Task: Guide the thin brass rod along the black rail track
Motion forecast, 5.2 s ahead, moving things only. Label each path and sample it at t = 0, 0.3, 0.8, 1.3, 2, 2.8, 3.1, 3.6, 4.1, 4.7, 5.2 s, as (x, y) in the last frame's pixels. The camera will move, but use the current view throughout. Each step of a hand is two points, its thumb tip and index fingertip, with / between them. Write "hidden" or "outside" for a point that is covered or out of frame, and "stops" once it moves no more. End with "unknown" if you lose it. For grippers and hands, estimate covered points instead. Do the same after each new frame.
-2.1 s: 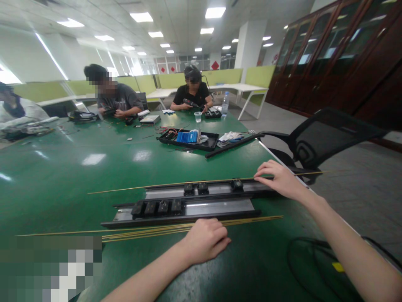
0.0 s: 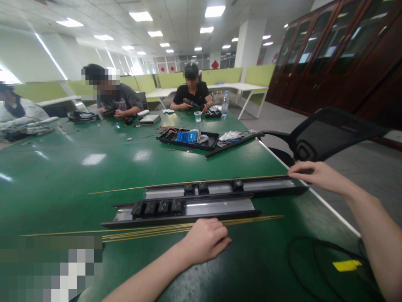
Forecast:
right hand: (290, 175)/(289, 175) (295, 175)/(294, 174) (305, 174)/(304, 174) (314, 172)/(313, 171) (332, 169)/(334, 172) (328, 162)/(328, 162) (257, 176)/(251, 173) (242, 179)/(242, 181) (242, 178)/(242, 181) (246, 179)/(247, 182) (252, 178)/(253, 182)

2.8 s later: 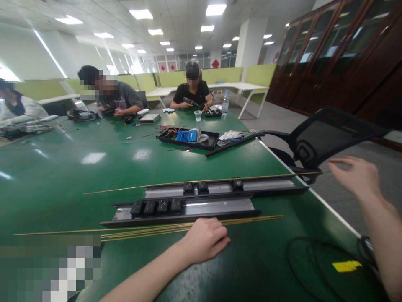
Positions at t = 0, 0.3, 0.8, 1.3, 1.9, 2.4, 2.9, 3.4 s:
right hand: (328, 162)/(328, 163) (256, 176)/(250, 173) (241, 178)/(242, 181) (242, 178)/(242, 181) (246, 179)/(246, 182) (252, 178)/(253, 182) (262, 177)/(263, 180) (272, 177)/(273, 180)

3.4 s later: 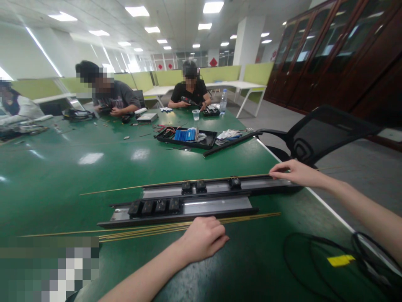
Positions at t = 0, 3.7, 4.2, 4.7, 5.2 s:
right hand: (270, 175)/(270, 178) (345, 164)/(347, 167) (268, 169)/(265, 170) (239, 177)/(238, 178) (238, 177)/(239, 177)

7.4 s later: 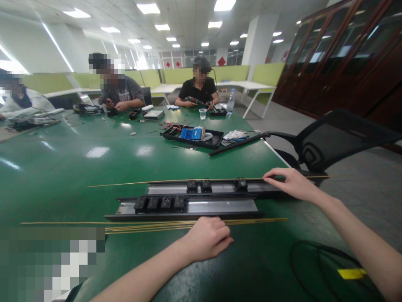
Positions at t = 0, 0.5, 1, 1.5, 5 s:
right hand: (266, 180)/(263, 180) (276, 179)/(274, 180) (289, 179)/(287, 180) (302, 180)/(298, 178) (351, 172)/(353, 172)

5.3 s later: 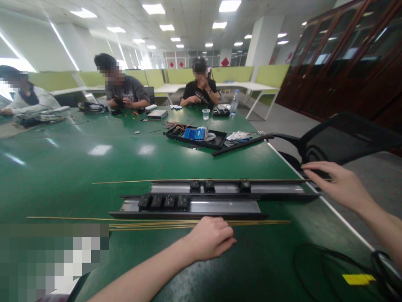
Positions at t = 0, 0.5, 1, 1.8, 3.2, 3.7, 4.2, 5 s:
right hand: (307, 174)/(303, 170) (253, 180)/(251, 179) (252, 179)/(252, 181) (250, 180)/(250, 184) (253, 180)/(252, 183) (256, 180)/(255, 183) (265, 182)/(263, 183) (284, 181)/(282, 182)

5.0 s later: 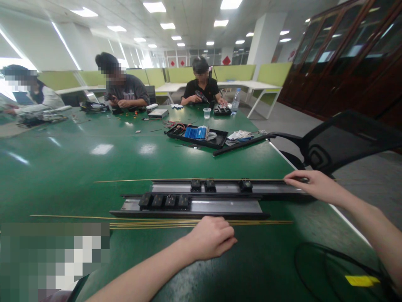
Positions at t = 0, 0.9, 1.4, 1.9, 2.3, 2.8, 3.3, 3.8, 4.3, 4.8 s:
right hand: (286, 181)/(284, 182) (316, 182)/(312, 180) (332, 181)/(330, 180) (348, 182)/(346, 181) (348, 182)/(347, 181) (349, 181)/(348, 181) (348, 182)/(346, 181) (297, 178)/(292, 175) (249, 177)/(246, 178) (251, 178)/(249, 180)

